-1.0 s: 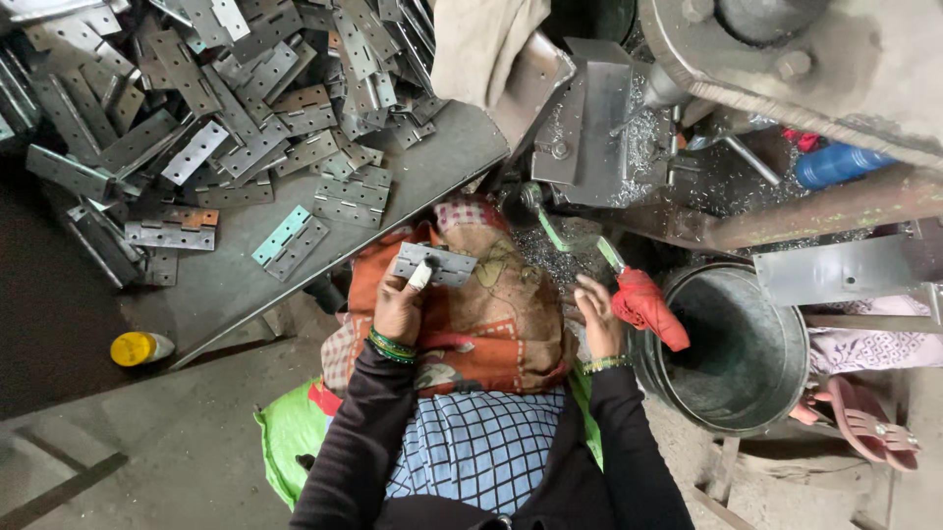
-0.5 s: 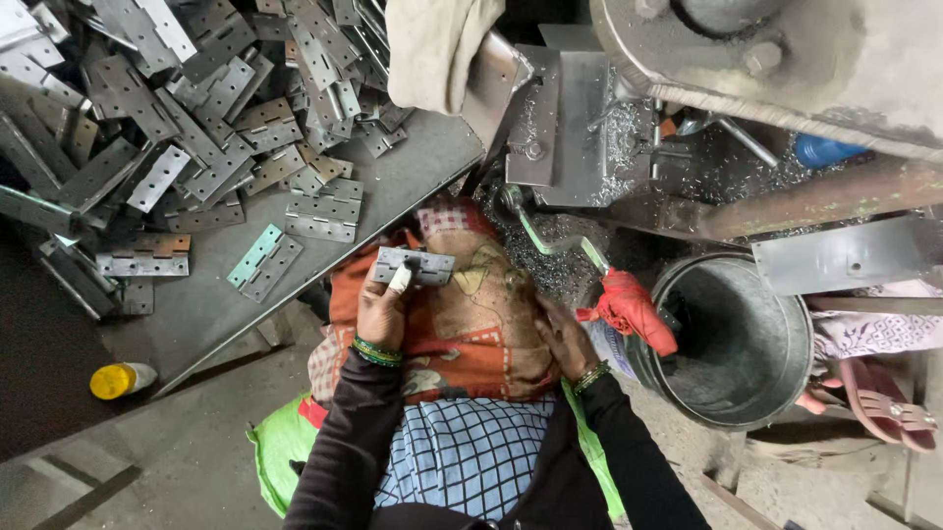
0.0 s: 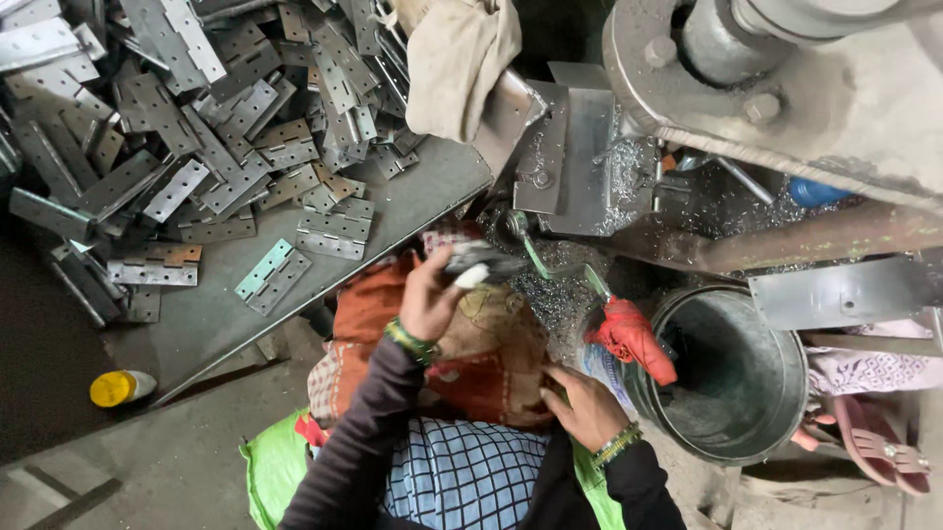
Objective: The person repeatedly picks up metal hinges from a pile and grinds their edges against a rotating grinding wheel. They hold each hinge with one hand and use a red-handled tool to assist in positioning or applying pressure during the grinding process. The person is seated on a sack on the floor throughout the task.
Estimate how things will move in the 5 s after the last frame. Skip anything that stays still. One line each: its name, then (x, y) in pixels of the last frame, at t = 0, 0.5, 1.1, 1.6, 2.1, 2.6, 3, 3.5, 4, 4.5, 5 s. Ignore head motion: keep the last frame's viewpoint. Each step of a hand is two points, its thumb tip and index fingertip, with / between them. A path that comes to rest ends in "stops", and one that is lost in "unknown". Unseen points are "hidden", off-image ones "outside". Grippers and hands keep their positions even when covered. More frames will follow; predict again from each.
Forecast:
steel butt hinge: (480, 266) (570, 205) (580, 176) (576, 170) (581, 150) (583, 132) (583, 130) (576, 215) (581, 182) stops
lever with red cloth-wrapped handle: (632, 339) (622, 314) (622, 319) (604, 331) (605, 328) (621, 318) (611, 320) (616, 304) (611, 309) (621, 307) (621, 316)
left hand: (475, 277)/(477, 254) (583, 242)/(572, 197) (578, 202)/(579, 169) (578, 199)/(579, 163) (580, 178)/(583, 140) (580, 162)/(584, 134) (589, 162)/(587, 124) (568, 241)/(578, 216) (600, 212)/(596, 181) (585, 219)/(576, 170) (581, 213)/(579, 172)
right hand: (547, 383)/(547, 362) (599, 315)/(636, 310) (595, 318)/(635, 313) (581, 327)/(608, 322) (590, 325)/(615, 319) (598, 325)/(628, 325) (591, 322)/(611, 316) (597, 302)/(633, 300) (594, 313)/(626, 305) (603, 309)/(638, 309) (597, 319)/(621, 317)

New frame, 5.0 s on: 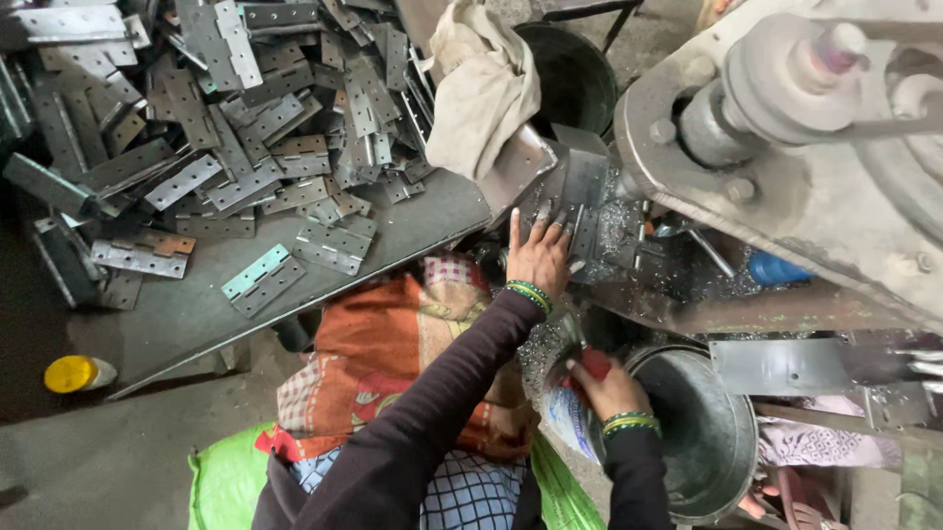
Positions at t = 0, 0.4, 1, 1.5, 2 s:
steel butt hinge: (567, 234) (563, 230) (566, 222) (567, 221) (570, 205)
lever with red cloth-wrapped handle: (592, 367) (576, 378) (574, 375) (569, 375) (587, 373)
left hand: (566, 264)/(569, 227) (557, 262)/(562, 230) (564, 254)/(568, 226) (560, 252)/(567, 226) (565, 240)/(568, 218)
right hand: (569, 367)/(591, 368) (555, 371)/(571, 366) (552, 371)/(577, 368) (553, 373)/(571, 366) (566, 371)/(591, 370)

